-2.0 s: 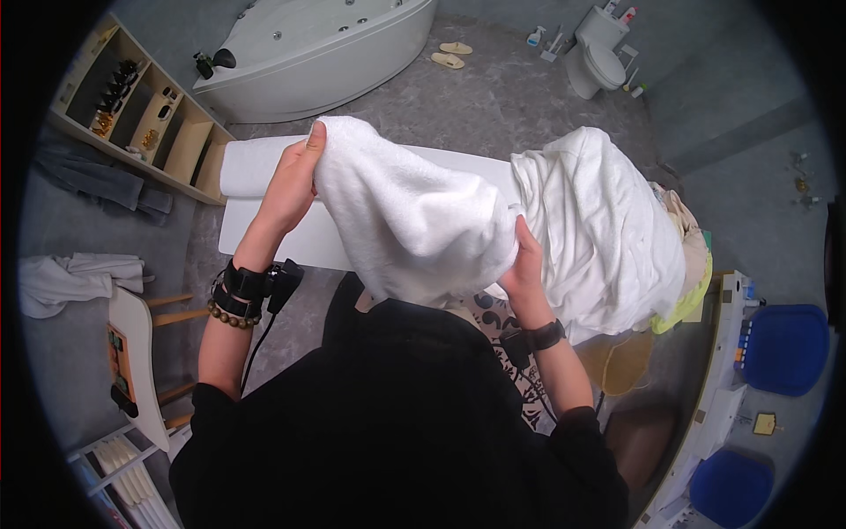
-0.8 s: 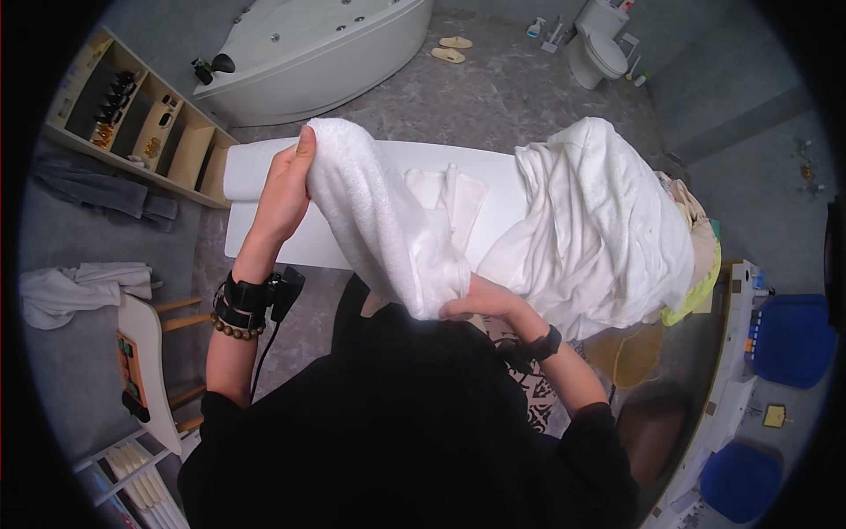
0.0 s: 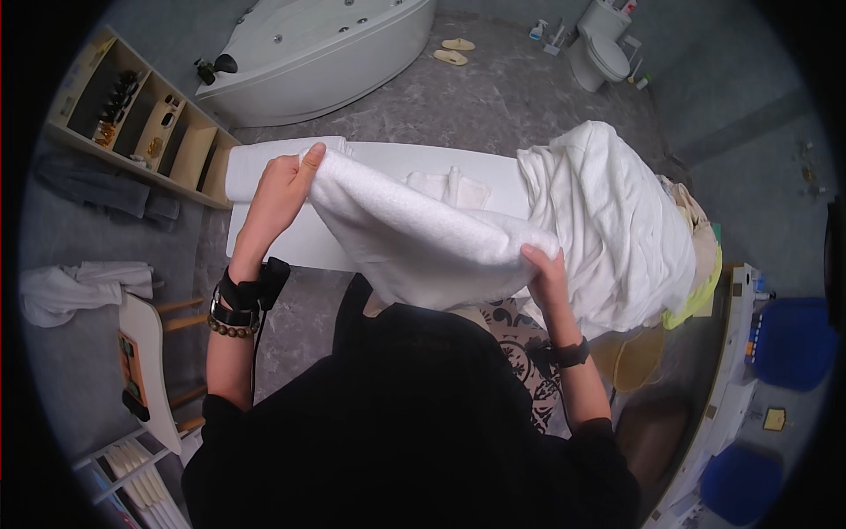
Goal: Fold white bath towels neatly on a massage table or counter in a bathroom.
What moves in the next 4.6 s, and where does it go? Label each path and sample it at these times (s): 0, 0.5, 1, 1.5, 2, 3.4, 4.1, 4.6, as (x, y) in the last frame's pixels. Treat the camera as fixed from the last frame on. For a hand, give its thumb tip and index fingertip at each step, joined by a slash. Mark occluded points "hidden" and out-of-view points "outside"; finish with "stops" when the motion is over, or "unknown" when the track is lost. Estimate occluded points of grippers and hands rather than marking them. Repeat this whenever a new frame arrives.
white bath towel: (423, 241) (420, 227) (422, 228) (426, 229) (418, 214) (415, 430) (388, 487) (394, 459)
left hand: (319, 149)/(314, 184) (302, 143)/(336, 157) (332, 193)/(338, 185) (333, 180)/(341, 178) (290, 160)/(306, 134) (297, 406)/(297, 391) (249, 435)/(252, 422) (301, 435)/(307, 429)
right hand: (532, 243)/(520, 230) (550, 219)/(539, 215) (546, 212)/(536, 213) (541, 223)/(550, 233) (586, 187)/(572, 182) (538, 421)/(535, 400) (560, 475)/(558, 459) (500, 445)/(494, 429)

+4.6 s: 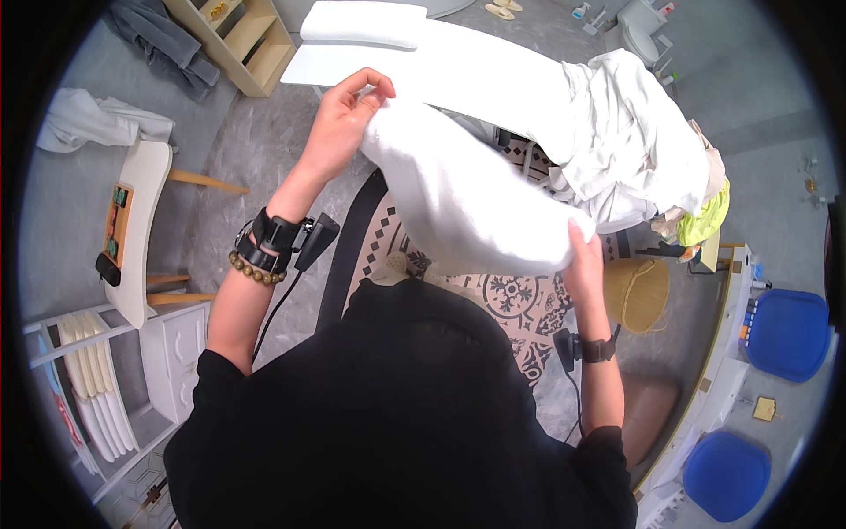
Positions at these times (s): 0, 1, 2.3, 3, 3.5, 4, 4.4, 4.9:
white bath towel: (463, 198) (525, 231) (499, 178) (492, 185) (481, 169) (441, 169) (471, 149) (528, 100)
left hand: (384, 94)/(395, 88) (428, 185)/(421, 173) (415, 88)/(400, 92) (388, 90)/(376, 94) (381, 78)/(374, 86) (319, 63)/(332, 62) (353, 94)/(373, 88) (443, 61)/(448, 44)
right hand: (573, 221)/(562, 211) (670, 228)/(663, 211) (644, 214)/(632, 204) (651, 205)/(637, 191) (636, 214)/(638, 192) (579, 198)/(577, 181) (635, 168)/(648, 146) (668, 128)/(663, 124)

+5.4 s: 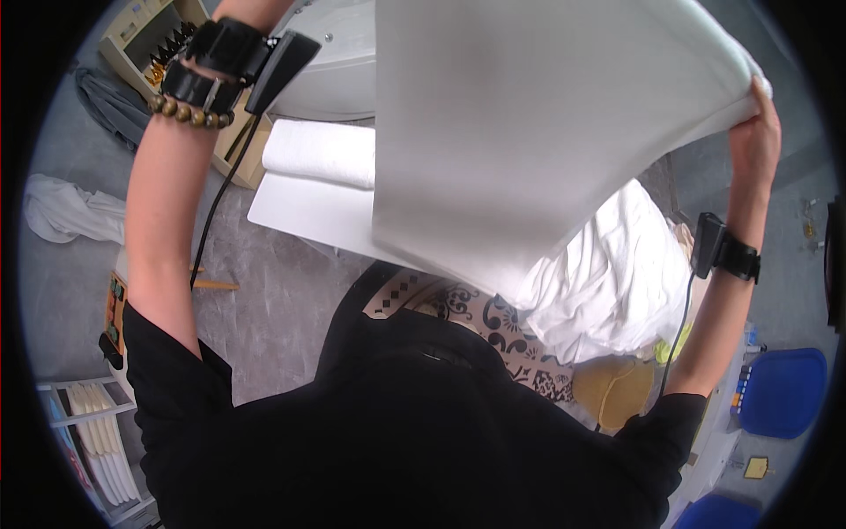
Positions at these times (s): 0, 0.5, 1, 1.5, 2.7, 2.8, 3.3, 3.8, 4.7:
white bath towel: (522, 132) (493, 133) (436, 257) (453, 223) (440, 222) (438, 215) (442, 223) (445, 208) (436, 227)
left hand: outside (352, 24)/(376, 23) (338, 294)/(346, 296) (365, 223)/(371, 226) (410, 202)/(411, 199) (406, 198)/(409, 194) (397, 198)/(403, 197) (387, 188)/(392, 188) (377, 203)/(382, 199)
right hand: (758, 82)/(744, 66) (709, 182)/(697, 162) (527, 337)/(523, 326) (534, 270)/(533, 263) (497, 191)/(501, 185) (492, 190)/(496, 174) (486, 233)/(484, 226) (524, 222)/(528, 221) (495, 202)/(496, 203)

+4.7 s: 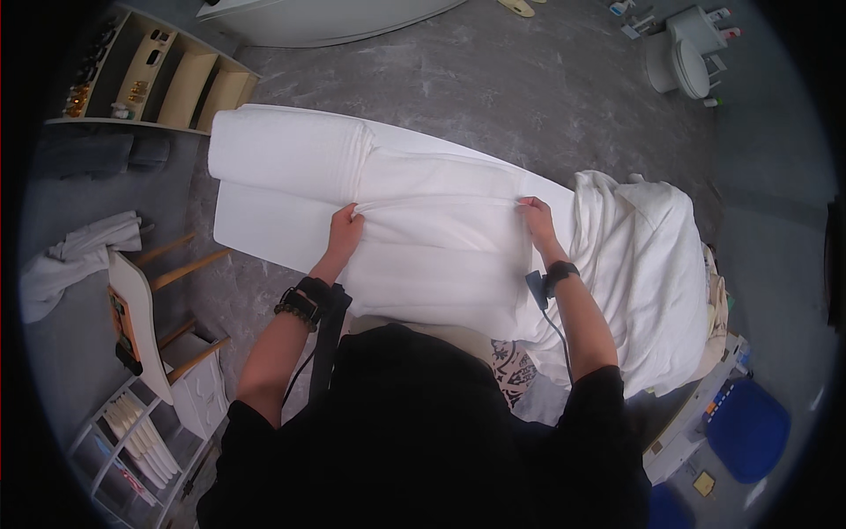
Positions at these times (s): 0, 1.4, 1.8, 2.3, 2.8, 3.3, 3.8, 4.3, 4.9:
white bath towel: (436, 245) (422, 262) (436, 261) (435, 256) (430, 259) (436, 259) (433, 261) (441, 270) (443, 250)
left hand: (360, 215)/(366, 205) (447, 264)/(452, 252) (456, 264)/(460, 246) (484, 264)/(481, 243) (480, 265)/(485, 253) (444, 247)/(449, 239) (427, 221)/(433, 185) (380, 187)/(380, 178) (382, 165)/(375, 165)
right hand: (516, 208)/(517, 207) (477, 260)/(467, 242) (519, 255)/(519, 235) (495, 270)/(492, 260) (487, 284)/(487, 267) (506, 263)/(507, 254) (501, 274)/(497, 263) (562, 283)/(559, 274) (560, 203)/(555, 196)

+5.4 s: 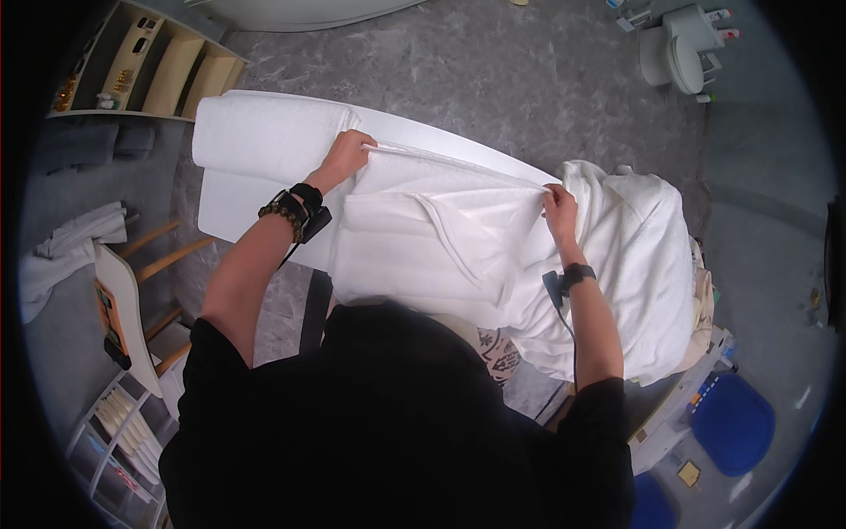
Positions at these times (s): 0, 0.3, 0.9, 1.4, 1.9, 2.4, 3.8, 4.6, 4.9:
white bath towel: (430, 235) (430, 238) (426, 233) (431, 235) (433, 237) (432, 240) (416, 266) (416, 283) (411, 296)
left hand: (362, 150)/(371, 145) (372, 159)/(379, 155) (379, 148)/(374, 146) (384, 152)/(378, 133) (426, 251)/(429, 243) (440, 250)/(451, 234) (464, 284)/(470, 281) (366, 218)/(367, 210) (345, 227)/(348, 219)
right hand: (548, 193)/(544, 187) (545, 195)/(541, 188) (534, 187)/(534, 184) (536, 202)/(539, 195) (493, 280)/(488, 250) (487, 256)/(491, 258) (478, 303)/(477, 293) (535, 349)/(537, 342) (551, 342)/(553, 334)

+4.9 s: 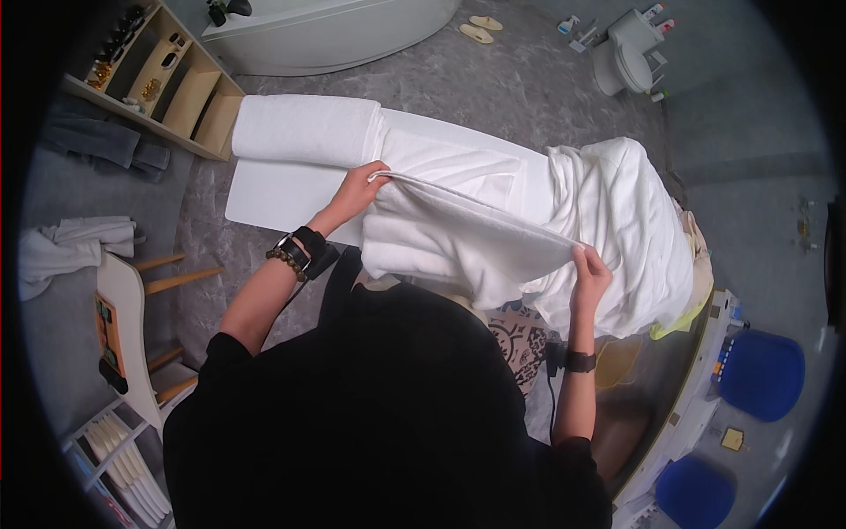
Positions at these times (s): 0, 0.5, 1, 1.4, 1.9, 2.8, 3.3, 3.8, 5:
white bath towel: (449, 227) (447, 238) (458, 216) (457, 206) (451, 203) (455, 195) (451, 201) stops
left hand: (387, 178)/(389, 173) (384, 218)/(393, 208) (379, 187)/(384, 169) (384, 179)/(386, 172) (389, 195)/(390, 187) (467, 206)/(468, 191) (474, 207)/(483, 208) (479, 207)/(481, 209) (477, 209)/(478, 200)
right hand: (575, 250)/(574, 245) (585, 239)/(584, 235) (560, 203)/(556, 202) (520, 205)/(517, 197) (513, 183)/(514, 182) (510, 174)/(507, 175) (509, 175)/(516, 182) (513, 173)/(516, 174) (491, 214)/(490, 205)

